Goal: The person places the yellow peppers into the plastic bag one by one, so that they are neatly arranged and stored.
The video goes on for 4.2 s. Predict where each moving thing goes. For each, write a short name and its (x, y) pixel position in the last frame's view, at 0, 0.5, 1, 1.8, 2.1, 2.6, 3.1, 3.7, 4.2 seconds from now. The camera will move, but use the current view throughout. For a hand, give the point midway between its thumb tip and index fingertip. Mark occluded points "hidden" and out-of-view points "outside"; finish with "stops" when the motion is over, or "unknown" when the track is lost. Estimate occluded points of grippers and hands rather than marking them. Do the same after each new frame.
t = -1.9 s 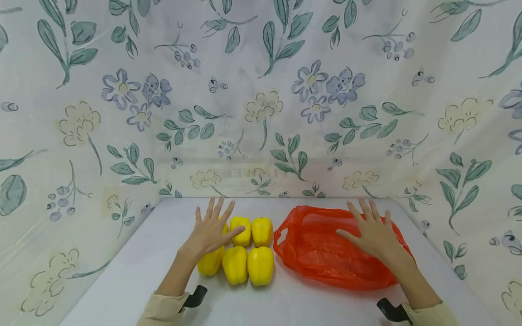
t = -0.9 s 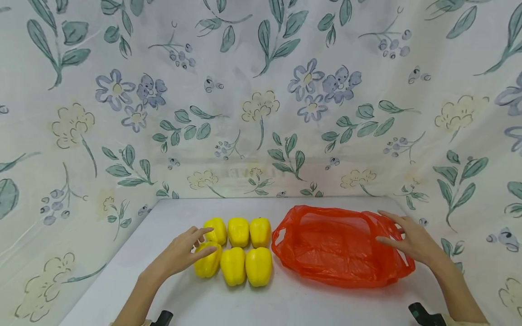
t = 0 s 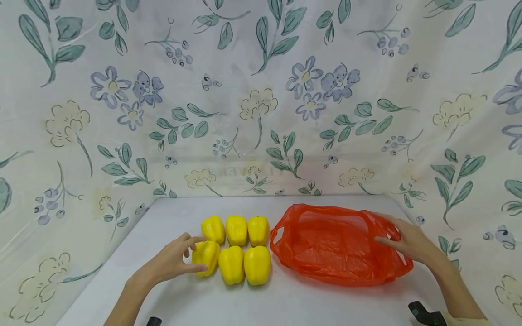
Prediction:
yellow bell pepper: (206, 258) (206, 258) (206, 258) (205, 258) (205, 257) (205, 251) (207, 242) (219, 235) (251, 230)
left hand: (202, 254) (199, 256) (198, 257) (199, 257) (198, 256) (198, 250) (200, 240) (213, 235) (244, 229)

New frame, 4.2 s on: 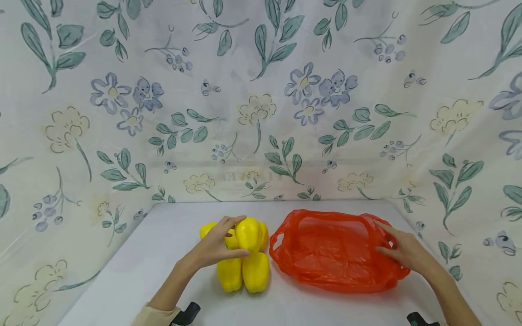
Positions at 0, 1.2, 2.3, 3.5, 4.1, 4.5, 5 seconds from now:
yellow bell pepper: (250, 235) (306, 230) (337, 239) (354, 240) stops
left hand: (243, 235) (303, 230) (334, 238) (351, 241) stops

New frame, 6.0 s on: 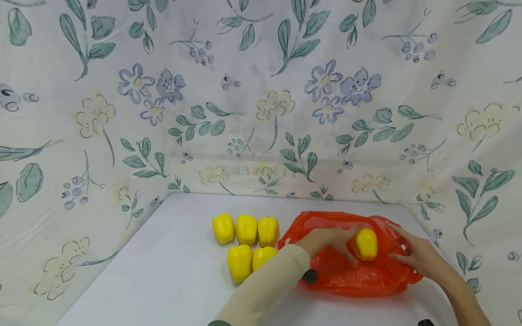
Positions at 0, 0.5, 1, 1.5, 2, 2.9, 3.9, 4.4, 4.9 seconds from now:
yellow bell pepper: (240, 263) (240, 263) (240, 263) (240, 263) (240, 263) (243, 262) (240, 259) (240, 245) (262, 235)
left hand: (357, 244) (340, 240) (272, 236) (239, 247) (236, 256) (237, 260) (233, 258) (232, 244) (254, 237)

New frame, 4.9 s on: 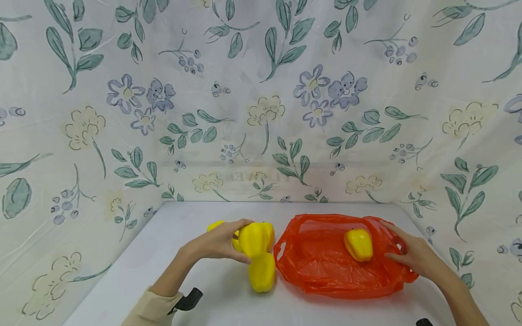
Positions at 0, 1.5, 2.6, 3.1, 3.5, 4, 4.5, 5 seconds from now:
yellow bell pepper: (254, 241) (331, 243) (339, 240) stops
left hand: (249, 243) (327, 242) (337, 242) (336, 241) (336, 243) (333, 241) (329, 244) (291, 242)

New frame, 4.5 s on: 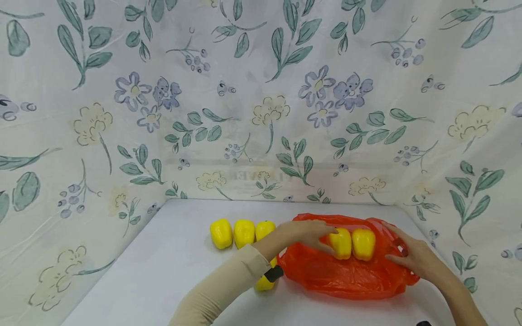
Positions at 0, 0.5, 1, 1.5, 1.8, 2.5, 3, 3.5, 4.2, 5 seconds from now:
yellow bell pepper: (265, 276) (265, 276) (265, 276) (265, 276) (265, 276) (267, 267) (268, 267) (265, 260) (264, 240) (304, 235)
left hand: (331, 245) (294, 241) (261, 251) (259, 259) (260, 264) (261, 268) (262, 268) (256, 261) (256, 241) (299, 234)

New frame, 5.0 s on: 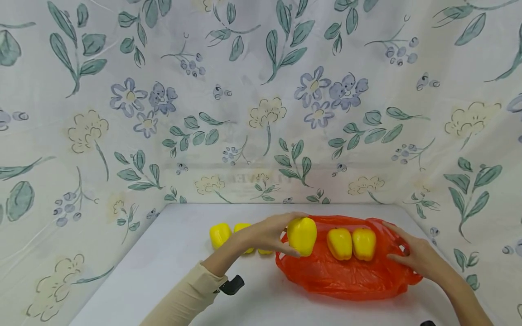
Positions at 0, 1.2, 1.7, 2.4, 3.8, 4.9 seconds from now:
yellow bell pepper: (302, 237) (321, 240) (320, 241) (317, 242) stops
left hand: (299, 236) (320, 240) (317, 240) (315, 242) (289, 238) (219, 234)

